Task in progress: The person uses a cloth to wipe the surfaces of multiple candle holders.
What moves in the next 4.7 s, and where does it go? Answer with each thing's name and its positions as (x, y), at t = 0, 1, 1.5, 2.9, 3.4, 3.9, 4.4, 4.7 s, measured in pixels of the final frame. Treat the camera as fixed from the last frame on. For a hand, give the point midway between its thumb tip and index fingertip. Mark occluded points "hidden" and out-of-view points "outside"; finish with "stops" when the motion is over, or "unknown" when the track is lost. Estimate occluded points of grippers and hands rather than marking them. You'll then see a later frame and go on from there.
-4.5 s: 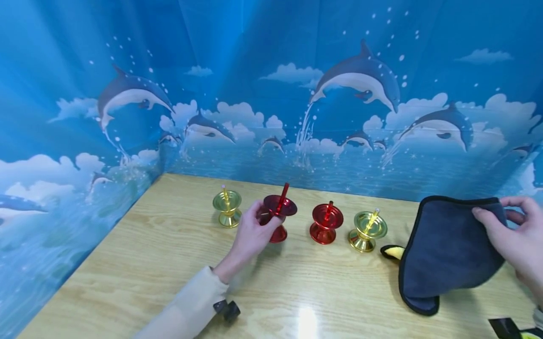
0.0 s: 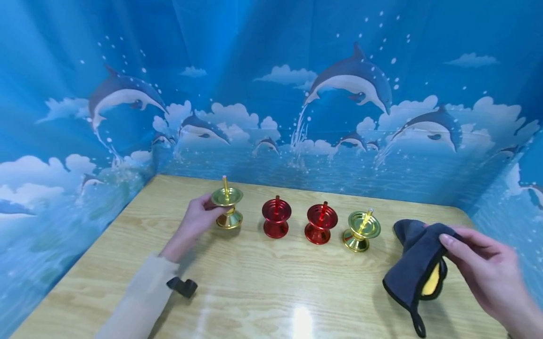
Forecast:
gold candle holder: (227, 205) (282, 226) (305, 240) (296, 246) (302, 248) (303, 248) (301, 250) (297, 250)
dark gray and yellow cloth: hidden (364, 267) (344, 265) (343, 259) (348, 255) (347, 260) stops
left hand: (226, 202) (282, 223) (306, 236) (299, 247) (303, 249) (306, 248) (304, 249) (300, 250)

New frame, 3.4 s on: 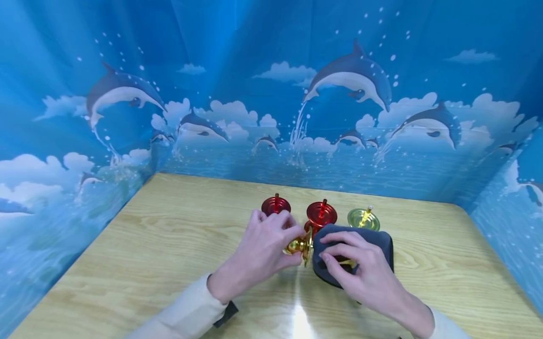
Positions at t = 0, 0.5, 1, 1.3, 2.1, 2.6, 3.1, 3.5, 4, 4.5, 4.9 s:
dark gray and yellow cloth: (348, 252) (346, 257) (346, 260) (347, 260) (345, 261) (347, 261) (346, 262) (346, 263) (350, 269) (344, 270) (342, 267)
right hand: (321, 259) (319, 249) (319, 252) (323, 252) (324, 253) (319, 255) (319, 255) (323, 252) (330, 235) (315, 245) (312, 259)

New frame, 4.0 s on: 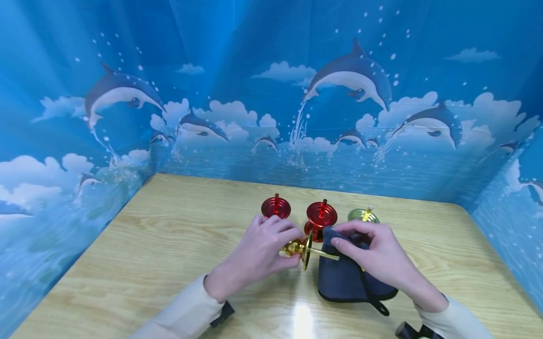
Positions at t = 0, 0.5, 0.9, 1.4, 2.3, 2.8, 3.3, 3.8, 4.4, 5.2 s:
gold candle holder: (301, 249) (303, 248) (298, 247) (300, 244) (302, 238) (300, 235) (301, 236) (300, 237) (295, 231) (299, 237)
dark gray and yellow cloth: (350, 270) (345, 271) (342, 268) (341, 269) (343, 274) (337, 275) (330, 281) (328, 282) (332, 281) (345, 260)
left hand: (302, 250) (306, 249) (304, 252) (305, 246) (305, 242) (303, 240) (301, 238) (302, 237) (296, 233) (301, 240)
right hand: (330, 236) (315, 245) (312, 260) (315, 239) (326, 235) (317, 238) (311, 243) (313, 241) (318, 244) (352, 216)

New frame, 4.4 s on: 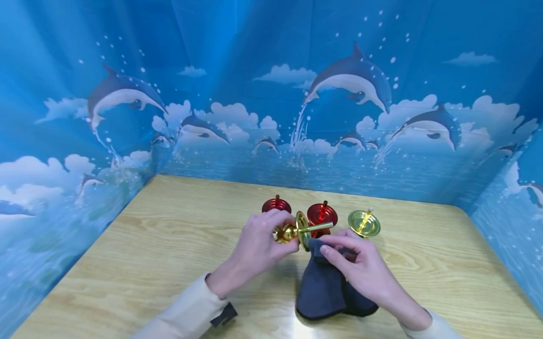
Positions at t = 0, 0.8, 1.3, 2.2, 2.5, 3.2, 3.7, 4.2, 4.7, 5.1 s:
gold candle holder: (295, 232) (299, 238) (302, 237) (303, 221) (301, 221) (303, 224) (304, 227) (307, 226) (309, 226) (305, 221)
dark gray and yellow cloth: (333, 282) (345, 261) (344, 255) (336, 260) stops
left hand: (296, 234) (302, 241) (305, 240) (305, 223) (301, 224) (302, 230) (301, 231) (306, 231) (304, 233) (300, 224)
right hand: (318, 245) (353, 217) (343, 210) (329, 223) (334, 221) (320, 224) (319, 226) (324, 227) (329, 220) (323, 221)

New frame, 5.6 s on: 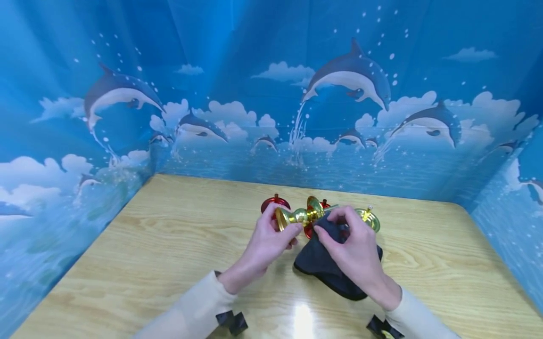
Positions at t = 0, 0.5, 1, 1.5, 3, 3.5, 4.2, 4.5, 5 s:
gold candle holder: (303, 216) (304, 231) (309, 253) (309, 257) (311, 256) (306, 255) (304, 250) (308, 252) (300, 245)
dark gray and yellow cloth: (329, 258) (350, 249) (357, 265) (362, 266) (364, 274) (364, 279) (360, 272) (355, 265) (350, 271)
left hand: (296, 220) (298, 235) (304, 265) (304, 257) (303, 254) (300, 251) (297, 242) (300, 243) (296, 234)
right hand: (322, 224) (332, 209) (310, 234) (310, 242) (319, 249) (319, 254) (320, 244) (313, 237) (313, 254)

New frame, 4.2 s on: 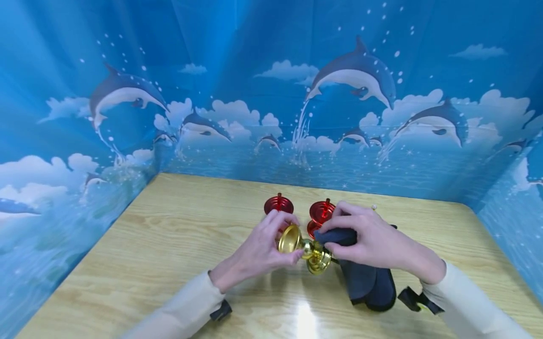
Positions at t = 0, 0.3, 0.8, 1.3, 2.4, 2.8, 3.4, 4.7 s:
gold candle holder: (307, 250) (311, 252) (303, 244) (309, 251) (307, 237) (289, 208) (292, 202) (298, 205)
dark gray and yellow cloth: (364, 272) (358, 265) (354, 271) (355, 266) (343, 255) (342, 252) (327, 263) (325, 262)
left hand: (300, 241) (303, 242) (300, 233) (301, 240) (288, 224) (270, 205) (272, 208) (285, 208)
right hand: (323, 244) (316, 236) (316, 253) (312, 239) (339, 210) (343, 218) (303, 229) (306, 227)

